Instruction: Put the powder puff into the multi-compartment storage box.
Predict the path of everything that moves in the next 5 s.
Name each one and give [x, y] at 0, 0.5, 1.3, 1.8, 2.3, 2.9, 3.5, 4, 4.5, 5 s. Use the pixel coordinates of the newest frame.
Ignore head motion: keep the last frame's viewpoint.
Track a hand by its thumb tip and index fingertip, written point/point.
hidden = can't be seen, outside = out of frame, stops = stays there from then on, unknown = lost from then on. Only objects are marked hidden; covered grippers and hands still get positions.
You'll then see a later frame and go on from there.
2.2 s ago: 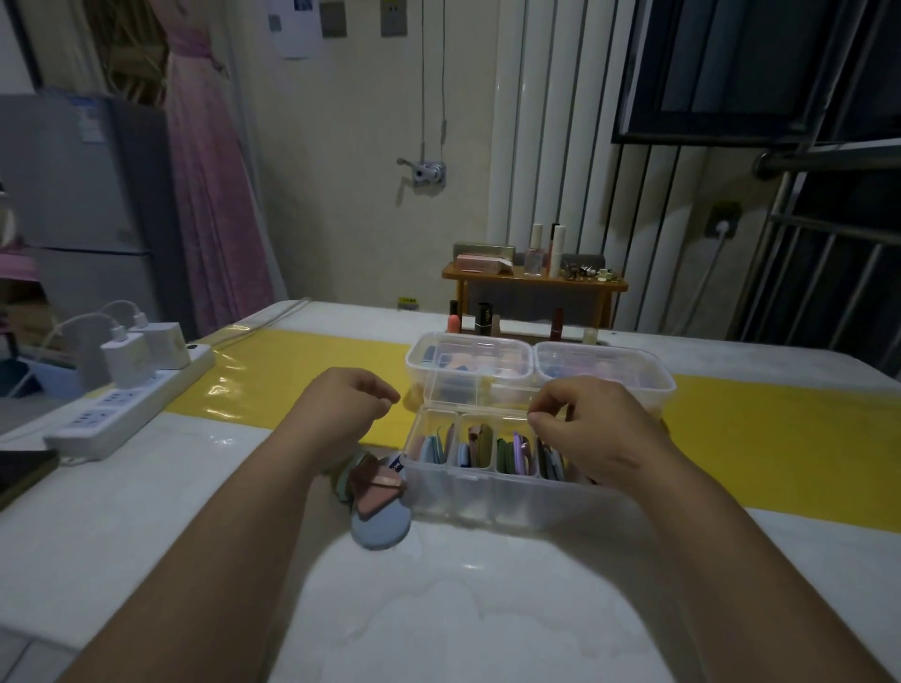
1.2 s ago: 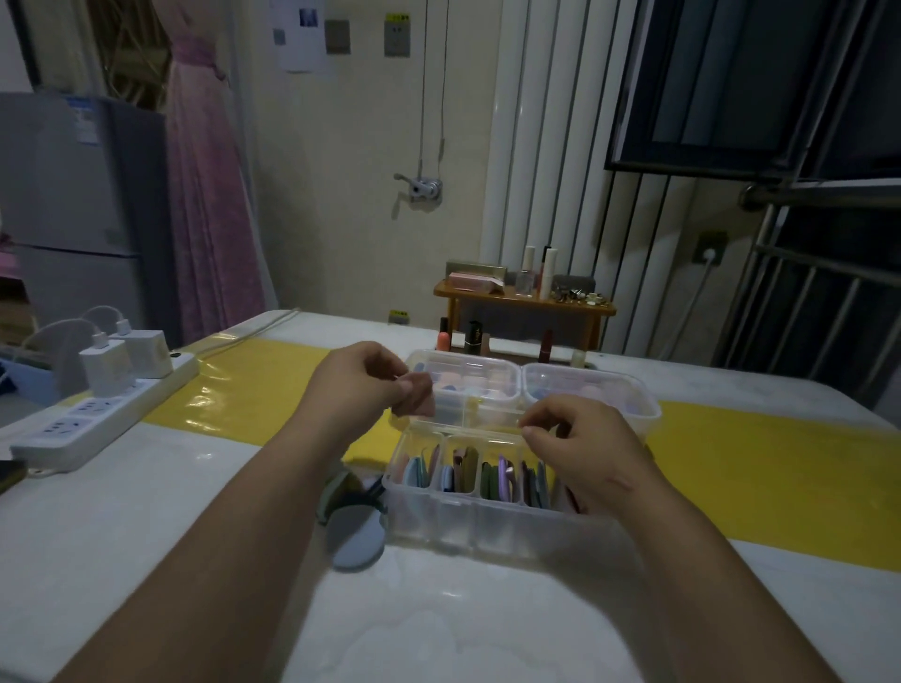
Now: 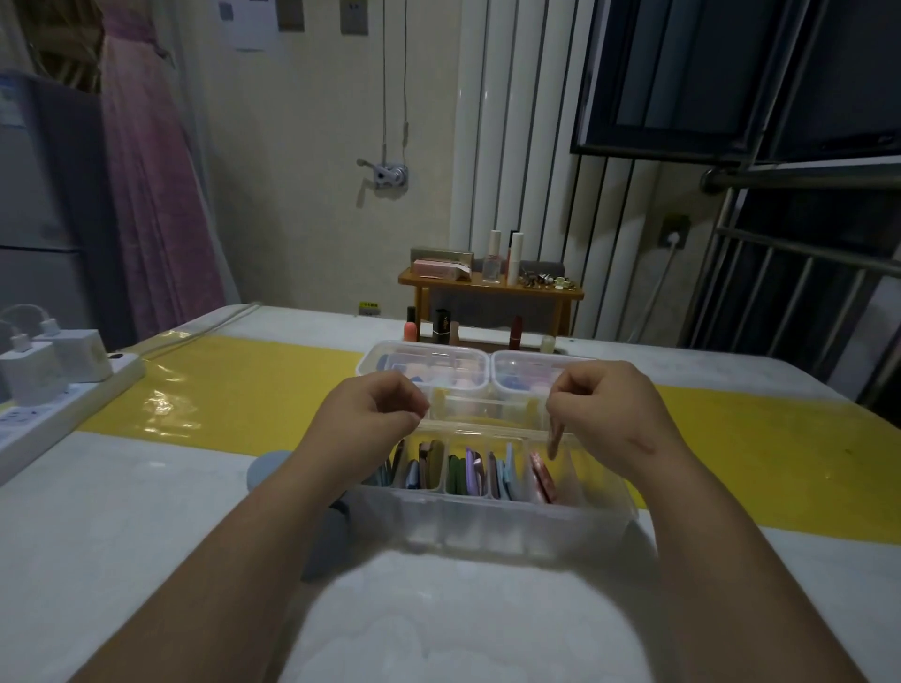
pink powder puff: [556, 432] [553, 472] [546, 477] stops
gray-blue round powder puff: [328, 544] [328, 544] [328, 544] [328, 544] [326, 532] [324, 495] [417, 387] [452, 407] [515, 401] [562, 424]
left hand: [413, 416]/[428, 411] [409, 416]/[426, 409] [396, 408]/[417, 403] [341, 423]/[360, 417] [337, 543]/[345, 510] [333, 464]/[334, 462] [407, 363]/[403, 358] [437, 390]/[428, 386] [391, 404]/[401, 399] [364, 422]/[396, 410]
right hand: [557, 406]/[553, 419] [547, 439]/[545, 445] [536, 415]/[527, 428] [497, 415]/[485, 421] [493, 416]/[481, 422] [495, 412]/[483, 419] [503, 405]/[489, 406] [483, 407]/[464, 406] [535, 384]/[519, 383] [566, 386]/[568, 406]

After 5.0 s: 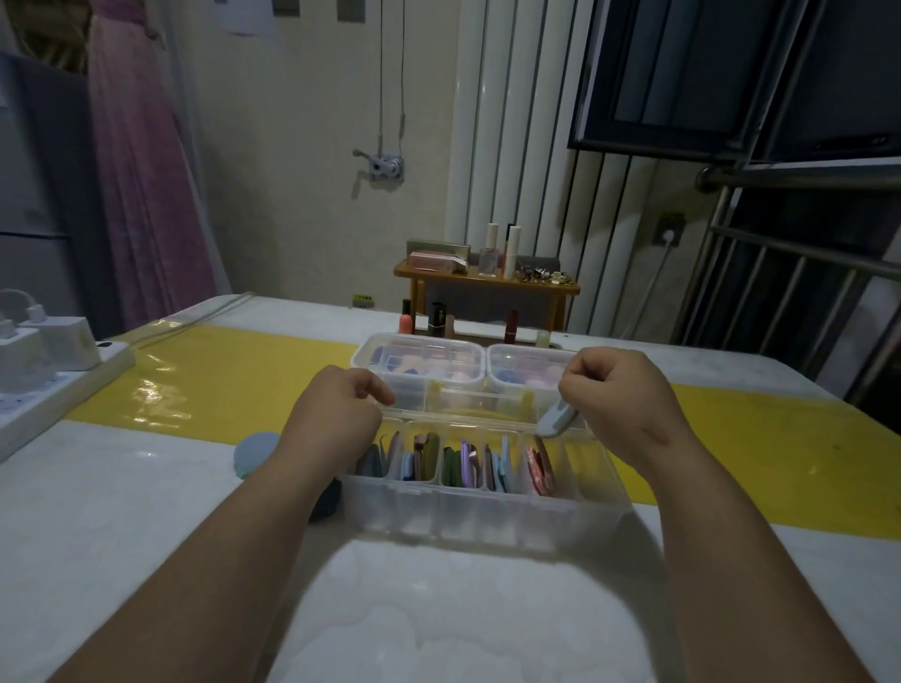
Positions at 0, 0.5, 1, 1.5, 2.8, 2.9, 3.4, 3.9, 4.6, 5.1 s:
gray-blue round powder puff: [558, 417] [567, 422] [558, 458] [557, 467] [548, 466] stops
dark green powder puff: [327, 499] [327, 499] [327, 499] [327, 499] [327, 499] [327, 499] [327, 499] [327, 499] [306, 497] [324, 446]
left hand: [359, 414]/[392, 402] [357, 416]/[392, 403] [356, 417]/[393, 406] [358, 415]/[392, 406] [358, 414]/[393, 406] [359, 414]/[391, 405] [354, 404]/[374, 386] [337, 436]/[350, 433] [320, 477]/[329, 471] [333, 426]/[336, 418]
right hand: [563, 380]/[564, 399] [558, 376]/[564, 401] [542, 421]/[540, 430] [536, 429]/[534, 434] [555, 441]/[546, 449] [551, 437]/[547, 449] [527, 400]/[511, 400] [513, 397]/[494, 393] [505, 401]/[490, 401] [504, 402]/[488, 405]

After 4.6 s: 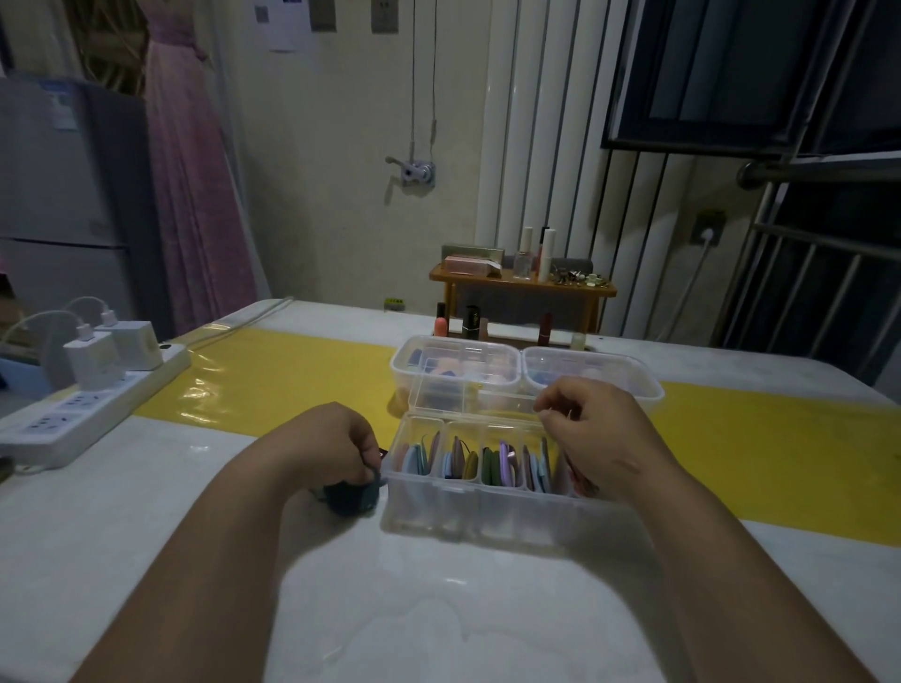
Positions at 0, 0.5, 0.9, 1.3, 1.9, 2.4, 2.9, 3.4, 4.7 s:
dark green powder puff: [353, 491] [370, 443] [413, 379] [517, 389] [614, 417] [631, 460] [628, 478] [633, 488] [633, 488]
left hand: [365, 473]/[374, 468] [377, 425]/[380, 417] [411, 360]/[409, 349] [493, 378]/[487, 366] [539, 418]/[542, 421] [532, 410]/[536, 415] [531, 413]/[536, 418] [526, 398]/[533, 402] [393, 453]/[390, 457]
right hand: [545, 403]/[529, 403] [543, 404]/[528, 406] [548, 397]/[534, 400] [541, 377]/[547, 374] [606, 392]/[608, 398] [602, 425]/[616, 429] [619, 445]/[614, 449] [595, 416]/[602, 434] [535, 407]/[520, 412]

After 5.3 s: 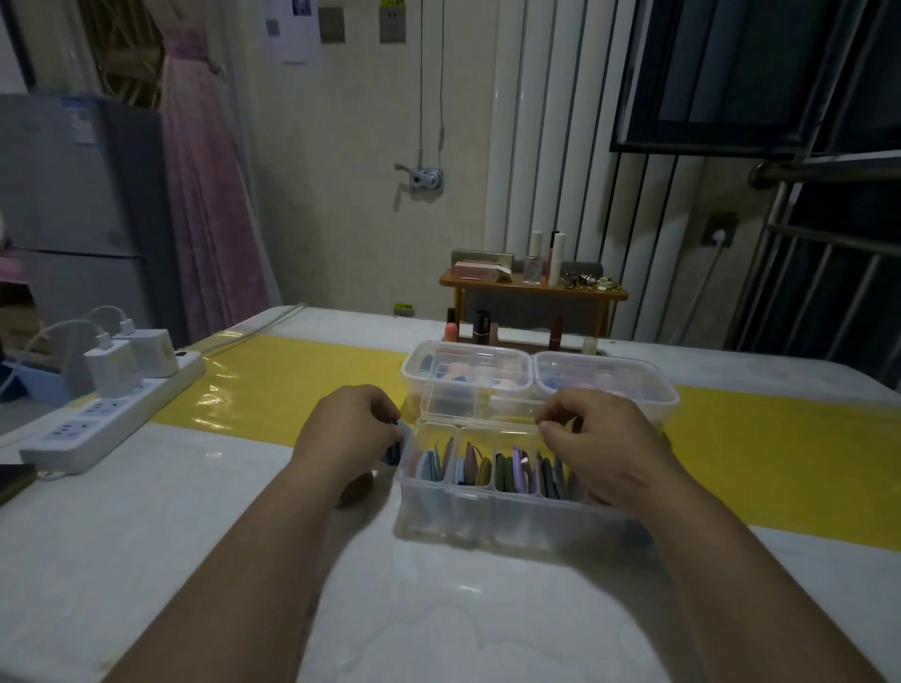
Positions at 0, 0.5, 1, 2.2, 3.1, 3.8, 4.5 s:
blue powder puff with navy ribbon: [397, 444] [402, 405] [456, 381] [582, 397] [633, 460] [629, 481] [640, 489]
left hand: [396, 426]/[398, 420] [394, 390]/[385, 374] [430, 377]/[433, 375] [426, 400]/[444, 388] [405, 427]/[428, 393] [404, 422]/[425, 394] [420, 417]/[439, 399]
right hand: [543, 416]/[530, 421] [543, 413]/[530, 420] [555, 406]/[541, 411] [598, 386]/[589, 385] [625, 421]/[643, 428] [610, 449]/[607, 459] [582, 418]/[570, 421]

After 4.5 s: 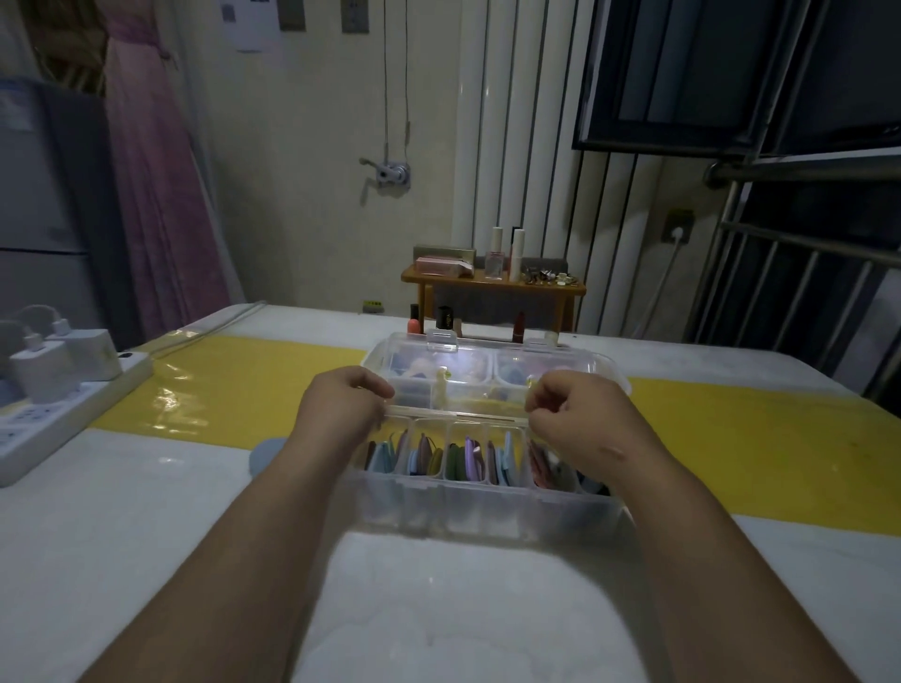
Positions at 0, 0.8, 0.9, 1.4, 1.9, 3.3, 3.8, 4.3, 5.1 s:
olive powder puff with teal ribbon: [306, 487] [306, 487] [301, 486] [321, 445] [372, 370] [504, 392] [588, 427] [587, 467] [586, 465]
left hand: [376, 415]/[395, 397] [284, 444]/[331, 438] [287, 454]/[330, 455] [318, 427]/[325, 418] [353, 356]/[354, 347] [426, 383]/[444, 379] [380, 398]/[404, 383] stops
right hand: [536, 411]/[524, 415] [504, 413]/[482, 405] [503, 413]/[481, 407] [502, 410]/[482, 404] [516, 395]/[497, 389] [524, 383]/[509, 380] [579, 385]/[590, 399] [570, 432]/[570, 438] [585, 430]/[577, 428]

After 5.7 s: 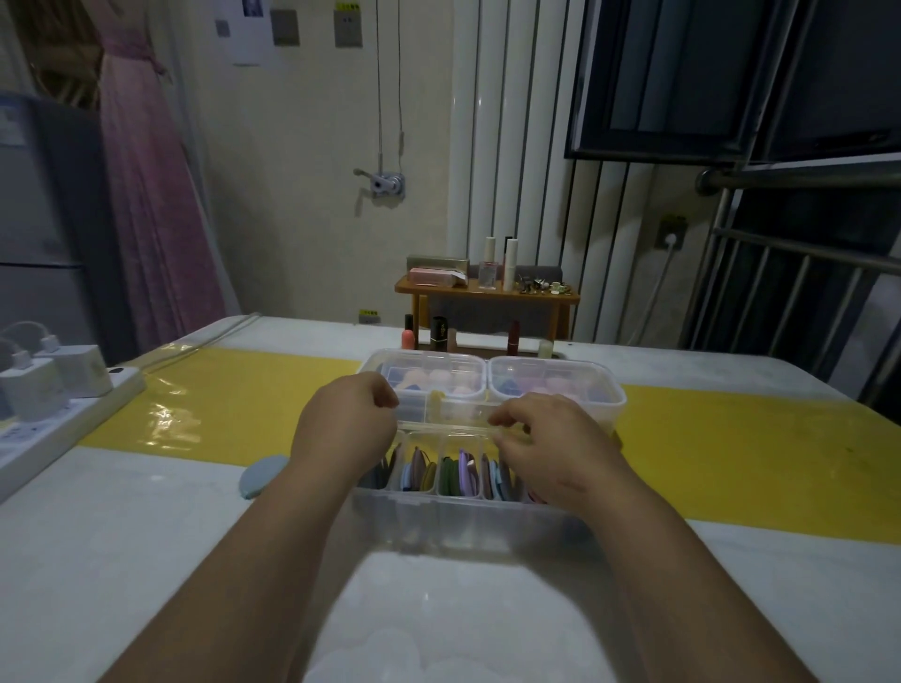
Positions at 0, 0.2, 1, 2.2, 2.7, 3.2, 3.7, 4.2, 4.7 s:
light blue teardrop powder puff: [262, 476] [262, 476] hidden [354, 389] [440, 379] [510, 381] [543, 398] [548, 409] [516, 443]
left hand: [367, 408]/[394, 392] [353, 410]/[382, 392] [278, 458]/[287, 446] [337, 383]/[347, 372] [420, 367]/[425, 355] [486, 365]/[491, 355] [520, 401]/[522, 388] [476, 421]/[502, 422] [448, 437]/[489, 447]
right hand: [496, 422]/[481, 409] [496, 422]/[479, 415] [497, 424]/[479, 419] [518, 410]/[497, 414] [527, 404]/[507, 399] [534, 379]/[530, 377] [563, 386]/[552, 385] [565, 385]/[554, 391] [519, 411]/[505, 415]

